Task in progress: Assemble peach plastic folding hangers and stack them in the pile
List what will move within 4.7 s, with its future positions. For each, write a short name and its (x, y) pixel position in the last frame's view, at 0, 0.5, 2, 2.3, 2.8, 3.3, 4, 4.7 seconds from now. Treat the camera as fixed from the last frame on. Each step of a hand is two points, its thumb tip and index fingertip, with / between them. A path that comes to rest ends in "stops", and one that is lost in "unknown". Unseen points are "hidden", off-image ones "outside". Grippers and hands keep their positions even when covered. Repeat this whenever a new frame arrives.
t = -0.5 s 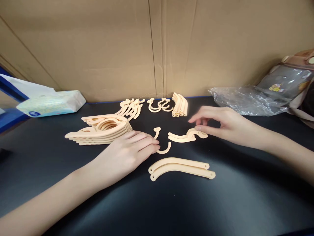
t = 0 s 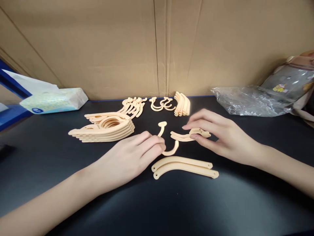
peach plastic hanger hook: (163, 141) (179, 166) (186, 125) (186, 128) (187, 133) (190, 134) (185, 134) (185, 132)
long curved peach hanger arm: (185, 168) (185, 168) (185, 168) (185, 168) (194, 190) (190, 187) (146, 169) (149, 158)
left hand: (156, 150)/(163, 151) (170, 179)/(175, 180) (162, 157)/(163, 157) (165, 174)/(161, 174) (168, 173)/(165, 172) (166, 155)/(166, 156) (156, 136)/(162, 143) (164, 158)/(145, 169)
right hand: (194, 137)/(183, 130) (191, 146)/(179, 147) (188, 147)/(183, 144) (187, 153)/(176, 137) (189, 138)/(177, 128) (188, 142)/(183, 141) (186, 149)/(184, 151) (185, 151)/(182, 152)

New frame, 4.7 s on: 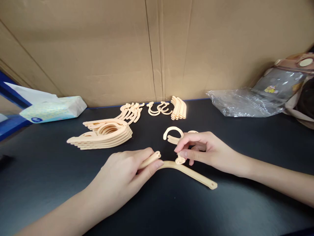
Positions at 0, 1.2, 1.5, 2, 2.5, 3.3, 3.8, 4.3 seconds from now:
peach plastic hanger hook: (180, 136) (186, 131) (181, 137) (183, 133) (183, 134) (184, 132) stops
long curved peach hanger arm: (146, 163) (155, 160) (155, 162) (153, 160) (151, 160) (148, 159) stops
left hand: (159, 162)/(142, 174) (160, 164)/(169, 162) (164, 168)/(173, 163) (161, 165)/(173, 156) (160, 165)/(171, 158) (161, 164)/(166, 156) (162, 164)/(166, 155) (161, 162)/(168, 154)
right hand: (179, 155)/(177, 155) (181, 150)/(177, 149) (180, 150)/(175, 150) (180, 150)/(178, 151) (178, 152)/(175, 152) (177, 150)/(177, 153) (178, 150)/(176, 153) (178, 147)/(177, 150)

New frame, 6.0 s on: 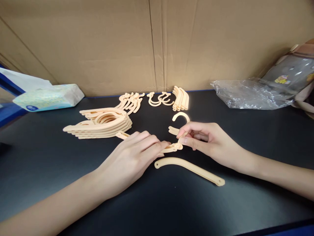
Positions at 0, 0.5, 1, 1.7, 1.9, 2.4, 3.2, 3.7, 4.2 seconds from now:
peach plastic hanger hook: (185, 121) (187, 120) (187, 120) (186, 121) (187, 121) (187, 121) (169, 121) (171, 121) (166, 115)
long curved peach hanger arm: (147, 146) (148, 146) (147, 147) (147, 147) (147, 147) (145, 145) (141, 157) (148, 156) (149, 156)
long curved peach hanger arm: (190, 166) (190, 166) (190, 166) (190, 166) (190, 166) (190, 166) (190, 166) (190, 166) (196, 158)
left hand: (161, 152)/(169, 146) (160, 151)/(169, 145) (158, 150)/(169, 143) (159, 151)/(170, 142) (159, 150)/(170, 142) (162, 150)/(167, 142) (161, 149)/(166, 148) (171, 138)/(166, 152) (171, 130)/(172, 136)
right hand: (179, 140)/(180, 144) (180, 138)/(179, 141) (181, 136)/(179, 141) (179, 137)/(178, 142) (180, 137)/(179, 142) (180, 137)/(175, 139) (180, 156)/(165, 136) (180, 175)/(183, 156) (185, 161)/(183, 161)

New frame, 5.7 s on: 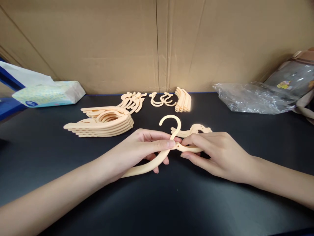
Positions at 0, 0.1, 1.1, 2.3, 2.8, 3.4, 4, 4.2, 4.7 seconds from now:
peach plastic hanger hook: (177, 125) (177, 124) (176, 128) (181, 132) (175, 126) (171, 133) (180, 130) (185, 132) (196, 140)
long curved peach hanger arm: (148, 167) (148, 168) (148, 172) (148, 175) (149, 164) (139, 168) (144, 164) (144, 163) (147, 165)
long curved peach hanger arm: (201, 149) (201, 149) (206, 151) (210, 158) (209, 154) (211, 161) (219, 158) (218, 158) (214, 163)
left hand: (180, 143)/(185, 150) (180, 143)/(185, 149) (183, 148)/(181, 153) (180, 157)/(182, 159) (179, 153)/(169, 164) (175, 162)/(164, 173) (180, 163)/(169, 169) (181, 162)/(174, 163) (179, 166)/(184, 151)
right hand: (186, 153)/(185, 150) (185, 153)/(184, 149) (186, 158)/(190, 155) (186, 168)/(195, 164) (185, 158)/(189, 154) (188, 165)/(189, 162) (196, 165)/(194, 160) (196, 167)/(193, 161) (196, 175)/(196, 165)

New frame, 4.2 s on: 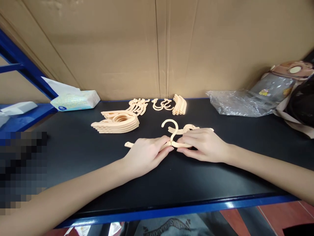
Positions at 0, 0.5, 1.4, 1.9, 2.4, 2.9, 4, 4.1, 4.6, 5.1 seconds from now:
peach plastic hanger hook: (175, 128) (182, 133) (175, 133) (173, 131) (175, 134) (182, 129) (183, 145) stops
long curved peach hanger arm: (147, 147) (149, 149) (150, 148) (149, 148) (152, 151) (167, 153) (182, 155) stops
long curved peach hanger arm: (194, 144) (192, 146) (187, 138) (183, 128) (181, 130) (185, 125) (182, 140) (182, 140) (181, 140) (183, 139)
left hand: (171, 147)/(167, 149) (170, 150)/(175, 141) (170, 151)/(166, 151) (171, 150)/(165, 151) (173, 157)/(168, 156) (174, 159)/(170, 154) (170, 155)/(179, 154) (170, 155)/(180, 153) (167, 140)/(176, 135) (176, 132)/(178, 131)
right hand: (180, 149)/(180, 147) (179, 154)/(182, 150) (180, 146)/(185, 143) (179, 146)/(177, 136) (179, 150)/(175, 137) (185, 135)/(188, 138) (190, 141)/(184, 142) (191, 140)/(185, 141) (188, 147)/(189, 150) (185, 158)/(189, 158)

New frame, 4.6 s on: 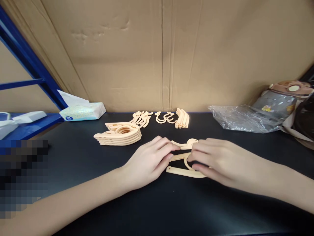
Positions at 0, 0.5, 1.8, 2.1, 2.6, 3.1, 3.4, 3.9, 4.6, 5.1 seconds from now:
peach plastic hanger hook: (187, 163) (186, 162) (186, 157) (184, 154) (187, 147) (186, 145) (187, 147) (187, 149) stops
long curved peach hanger arm: (188, 173) (188, 174) (189, 176) (190, 171) (192, 165) (192, 161) (193, 164) (192, 166) stops
long curved peach hanger arm: (185, 155) (188, 154) (191, 149) (190, 146) (190, 139) (189, 140) (190, 140) stops
small notched peach hanger end piece: (186, 147) (187, 145) (165, 147) (160, 161) (164, 172) (167, 162) (165, 168) (166, 167) (166, 160) (162, 169)
left hand: (172, 155)/(180, 150) (180, 147)/(182, 145) (152, 158)/(171, 134) (147, 161)/(156, 168) (169, 176)/(159, 183) (171, 163)/(164, 172) (171, 169)/(162, 176) (167, 168)/(163, 177) (167, 162)/(167, 167) (165, 173)/(157, 177)
right hand: (194, 164)/(195, 168) (191, 177)/(195, 177) (194, 175)/(183, 177) (193, 171)/(185, 175) (193, 167)/(188, 169) (189, 163)/(188, 164) (188, 167)/(187, 167) (189, 171)/(181, 168) stops

